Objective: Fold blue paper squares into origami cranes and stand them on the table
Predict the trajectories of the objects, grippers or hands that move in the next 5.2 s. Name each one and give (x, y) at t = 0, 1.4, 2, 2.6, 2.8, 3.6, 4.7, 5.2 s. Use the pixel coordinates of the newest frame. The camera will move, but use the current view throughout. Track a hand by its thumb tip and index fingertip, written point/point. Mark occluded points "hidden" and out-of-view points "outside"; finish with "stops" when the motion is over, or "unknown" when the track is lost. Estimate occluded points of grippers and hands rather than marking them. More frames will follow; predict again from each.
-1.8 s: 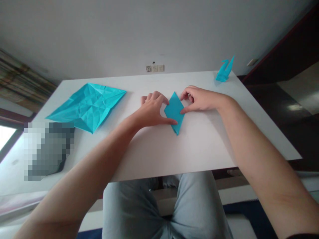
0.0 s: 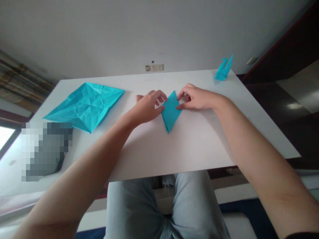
left hand: (162, 107)/(166, 102) (170, 109)/(172, 107) (173, 116)/(172, 105) (173, 115)/(169, 103) (171, 115)/(167, 100) (170, 110)/(166, 102) (170, 111)/(169, 108) (170, 112)/(170, 109)
right hand: (175, 110)/(177, 102) (178, 111)/(176, 107) (173, 107)/(176, 101) (169, 110)/(172, 101) (168, 108)/(170, 98) (169, 107)/(170, 101) (174, 112)/(173, 108) (174, 110)/(173, 104)

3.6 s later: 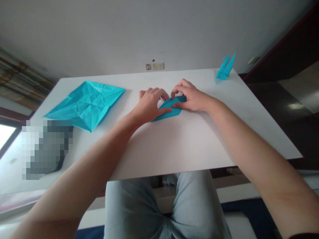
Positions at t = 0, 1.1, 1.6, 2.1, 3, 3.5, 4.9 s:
left hand: (171, 109)/(167, 101) (171, 110)/(170, 107) (171, 111)/(171, 108) (172, 110)/(174, 110) (169, 109)/(173, 108) (171, 112)/(171, 112) (168, 114)/(164, 110)
right hand: (170, 106)/(171, 100) (175, 111)/(174, 107) (175, 109)/(174, 103) (175, 112)/(177, 105) (176, 111)/(179, 108) (179, 111)/(179, 104) (180, 116)/(182, 109)

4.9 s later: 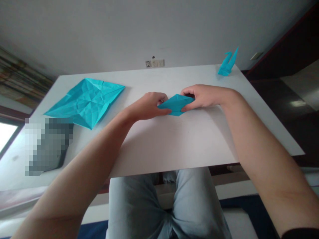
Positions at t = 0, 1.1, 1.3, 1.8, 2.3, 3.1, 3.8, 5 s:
left hand: (169, 111)/(164, 108) (163, 106)/(169, 104) (169, 114)/(170, 108) (171, 110)/(171, 109) (173, 105)/(173, 101) (172, 107)/(174, 102) (171, 107)/(173, 106) (171, 106)/(173, 101)
right hand: (181, 113)/(183, 106) (181, 111)/(180, 104) (181, 113)/(180, 107) (178, 115)/(180, 108) (176, 110)/(176, 101) (174, 104)/(175, 95) (176, 104)/(177, 102) (176, 105)/(180, 101)

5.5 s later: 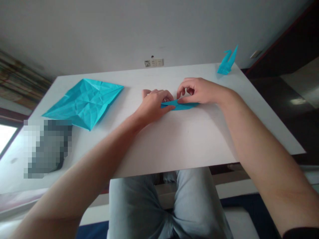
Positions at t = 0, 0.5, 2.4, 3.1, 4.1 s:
partly folded blue origami paper: (177, 106) (176, 106) (177, 100) (178, 80) (174, 76)
left hand: (172, 106)/(171, 103) (170, 105)/(172, 103) (171, 105)/(170, 101) (176, 83)/(168, 87) (167, 88)/(171, 76)
right hand: (176, 104)/(178, 99) (176, 106)/(177, 103) (178, 104)/(179, 94) (174, 83)/(177, 89) (177, 76)/(176, 65)

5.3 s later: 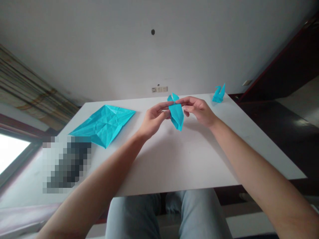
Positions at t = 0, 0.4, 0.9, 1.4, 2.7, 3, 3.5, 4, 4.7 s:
partly folded blue origami paper: (176, 111) (173, 111) (173, 107) (175, 108) (173, 124) (178, 106) (173, 108) (177, 117) (176, 117)
left hand: (173, 110)/(174, 104) (174, 109)/(170, 114) (176, 111)/(168, 112) (176, 113)/(167, 108) (166, 98)/(165, 101) (167, 102)/(159, 105) (178, 110)/(174, 110) (175, 106)/(171, 113) (168, 100)/(165, 107)
right hand: (180, 109)/(176, 104) (174, 112)/(179, 110) (174, 113)/(181, 108) (174, 112)/(177, 111) (170, 124)/(180, 124) (177, 112)/(184, 111) (175, 119)/(178, 114) (171, 114)/(175, 106) (169, 119)/(178, 116)

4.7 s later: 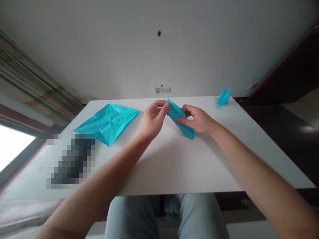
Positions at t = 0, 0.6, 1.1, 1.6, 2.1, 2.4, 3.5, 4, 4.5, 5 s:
partly folded blue origami paper: (179, 119) (183, 109) (181, 107) (179, 101) (179, 106) (176, 113) (180, 108) (177, 105) stops
left hand: (173, 101)/(169, 108) (184, 113)/(179, 113) (177, 109)/(174, 107) (181, 113)/(175, 113) (180, 112)/(174, 114) (178, 108)/(173, 114) (180, 115)/(171, 107) (178, 110)/(168, 108) (178, 110)/(176, 112) (177, 109)/(177, 105)
right hand: (173, 121)/(182, 118) (179, 110)/(186, 112) (179, 109)/(180, 107) (179, 110)/(177, 113) (177, 112)/(181, 119) (175, 118)/(183, 124) (183, 105)/(187, 105) (180, 112)/(184, 109) (177, 116)/(184, 103) (175, 114)/(182, 110)

